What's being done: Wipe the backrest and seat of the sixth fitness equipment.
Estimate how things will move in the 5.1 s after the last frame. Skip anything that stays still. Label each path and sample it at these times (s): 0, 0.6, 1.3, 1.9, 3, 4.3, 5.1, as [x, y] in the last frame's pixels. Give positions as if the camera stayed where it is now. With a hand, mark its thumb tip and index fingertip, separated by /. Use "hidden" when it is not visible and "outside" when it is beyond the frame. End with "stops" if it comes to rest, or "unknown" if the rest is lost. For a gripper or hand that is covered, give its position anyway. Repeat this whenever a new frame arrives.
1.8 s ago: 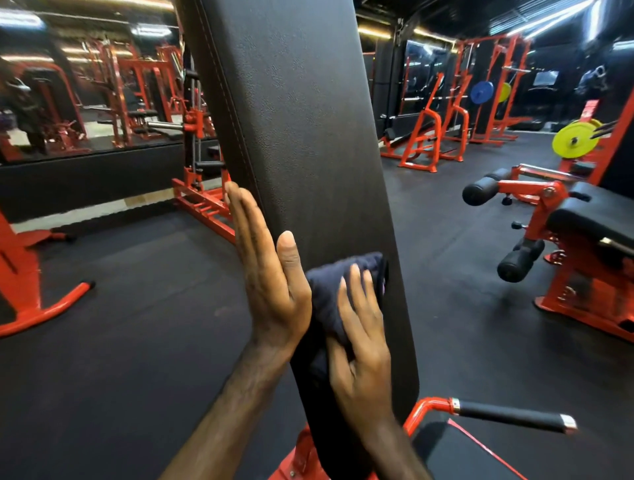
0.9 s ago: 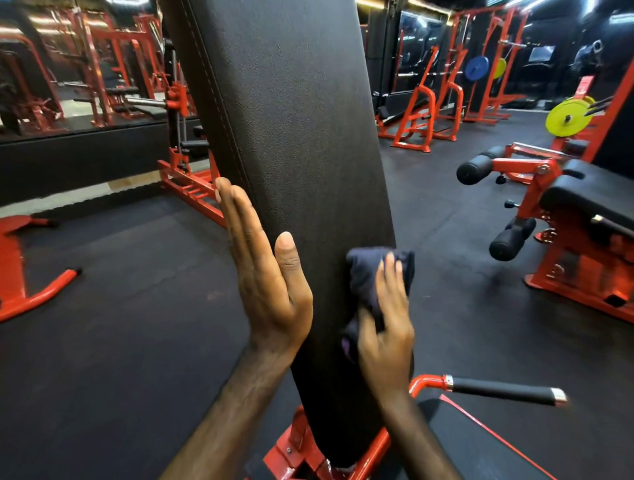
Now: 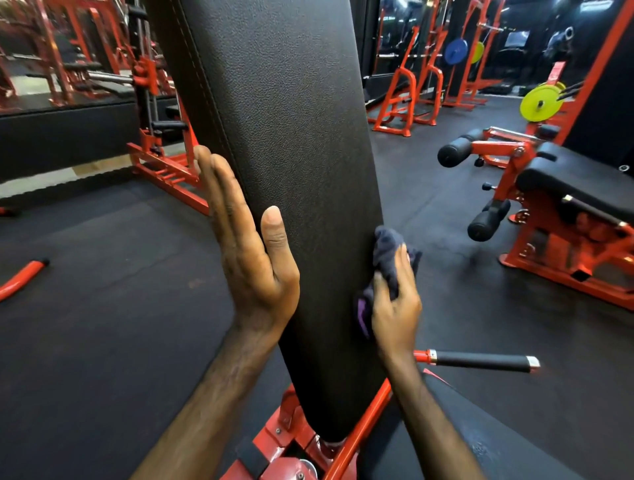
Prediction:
dark grey and purple cleaning cloth: [384, 272] [388, 268] [383, 333] [348, 315] [375, 342] [382, 377] [393, 308]
left hand: [264, 209]/[219, 171] [276, 248]/[232, 212] [278, 255]/[236, 220] [281, 262]/[238, 228] [297, 292]/[252, 263] [297, 297]/[258, 266] [273, 212]/[222, 179]
right hand: [374, 277]/[392, 250] [376, 282]/[394, 255] [365, 335]/[389, 306] [343, 364]/[353, 316] [363, 358]/[389, 327] [387, 369]/[401, 355] [393, 272]/[387, 267]

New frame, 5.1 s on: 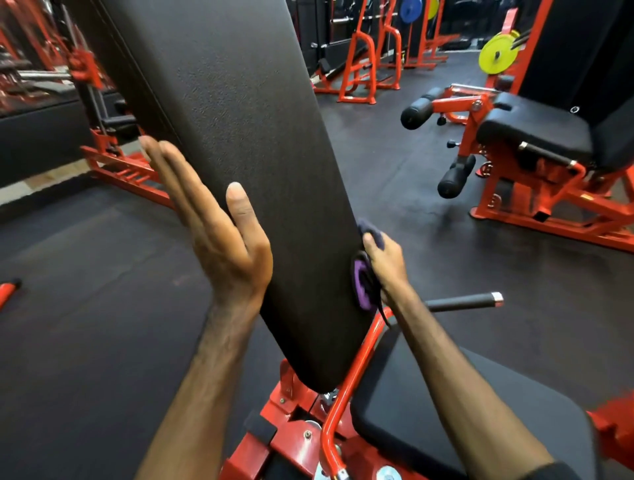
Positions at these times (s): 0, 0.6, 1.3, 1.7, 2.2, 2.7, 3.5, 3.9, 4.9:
dark grey and purple cleaning cloth: [367, 267] [341, 190] [305, 69] outside outside outside [187, 120] [250, 248] [302, 334]
left hand: [229, 187]/[172, 161] [222, 167]/[158, 126] outside outside outside outside outside [150, 70]/outside [223, 159]/[135, 111]
right hand: [362, 234]/[356, 231] [337, 153]/[329, 153] [294, 17]/[280, 21] outside outside outside [170, 172]/[148, 155] [241, 283]/[220, 267] [284, 361]/[265, 341]

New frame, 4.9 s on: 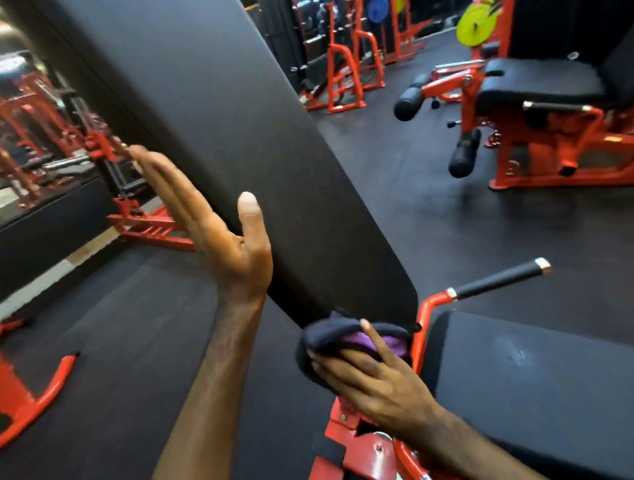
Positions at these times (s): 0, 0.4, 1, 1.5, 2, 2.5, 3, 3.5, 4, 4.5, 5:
dark grey and purple cleaning cloth: [349, 343] [373, 360] [403, 380] [421, 322] [461, 353] outside outside [630, 420] [599, 405] [582, 400] [559, 388]

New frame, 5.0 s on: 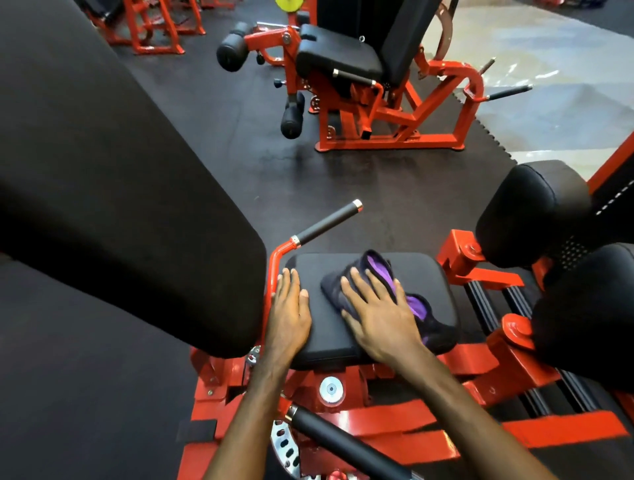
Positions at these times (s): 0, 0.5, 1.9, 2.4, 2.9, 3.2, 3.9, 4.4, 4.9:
dark grey and purple cleaning cloth: [376, 295] [364, 293] [317, 294] [311, 317] [373, 337] [339, 343] [392, 344] [463, 344] [450, 332]
left hand: [301, 293]/[290, 274] [295, 302]/[289, 282] [290, 355]/[269, 327] unknown
right hand: [346, 314]/[348, 285] [331, 312]/[331, 283] [284, 321]/[279, 311] [275, 353]/[278, 349] [375, 382]/[345, 373] [318, 377]/[298, 371] [380, 370]/[360, 360] [462, 354]/[458, 327] [452, 324]/[458, 307]

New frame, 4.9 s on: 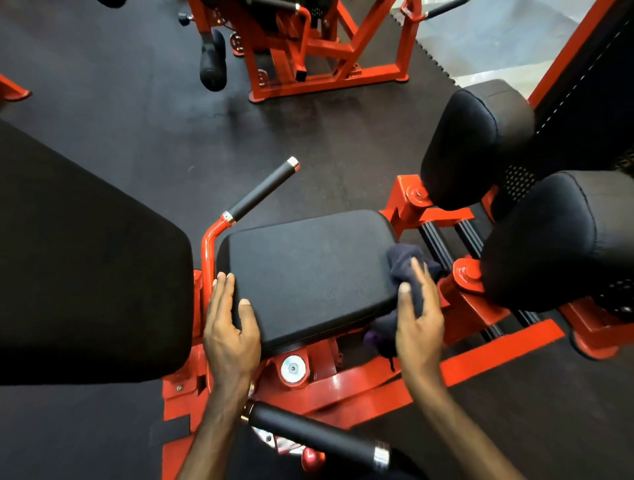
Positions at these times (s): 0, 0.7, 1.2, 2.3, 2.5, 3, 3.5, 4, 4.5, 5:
dark grey and purple cleaning cloth: [401, 292] [381, 229] [331, 218] [327, 247] [324, 235] [371, 261] [356, 267] [305, 277] [352, 288] [606, 401]
left hand: [241, 303]/[227, 277] [242, 303]/[228, 276] [242, 302]/[227, 274] [237, 304]/[225, 276] [238, 304]/[225, 275] [239, 304]/[225, 276] [237, 302]/[224, 274] [231, 297]/[226, 276] [249, 294]/[242, 275] [566, 186]/[558, 172]
right hand: [402, 283]/[407, 263] [360, 205]/[356, 204] [280, 217]/[280, 211] [322, 283]/[298, 263] [310, 256]/[294, 240] [351, 288]/[334, 259] [317, 291]/[303, 262] [252, 292]/[239, 262] [315, 300]/[301, 268] [607, 358]/[603, 313]

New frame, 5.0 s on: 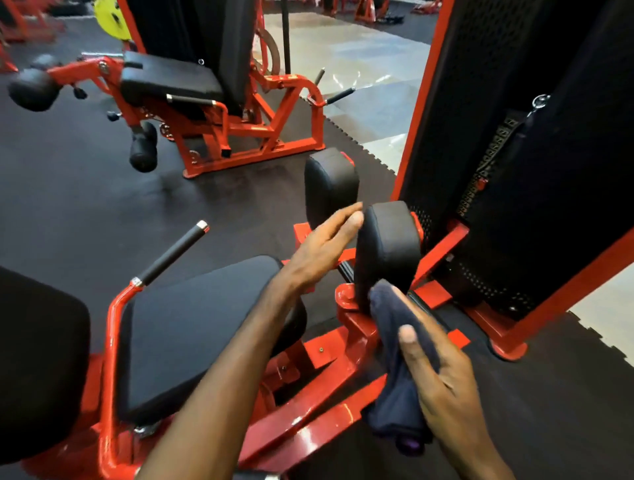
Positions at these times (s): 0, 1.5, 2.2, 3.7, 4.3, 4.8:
dark grey and purple cleaning cloth: [401, 366] [353, 262] [356, 224] [345, 258] [364, 325] [353, 297]
black swivelling thigh pad: [387, 252] [319, 247] [317, 247] [327, 237] [327, 254] [329, 255]
left hand: [365, 215]/[371, 206] [329, 224]/[326, 199] [327, 219]/[324, 196] [326, 207]/[334, 194] [320, 219]/[328, 195] [323, 221]/[330, 196]
right hand: [399, 333]/[391, 299] [365, 239]/[370, 223] [360, 206]/[355, 191] [320, 278]/[314, 263] [363, 322]/[362, 308] [361, 257]/[360, 246]

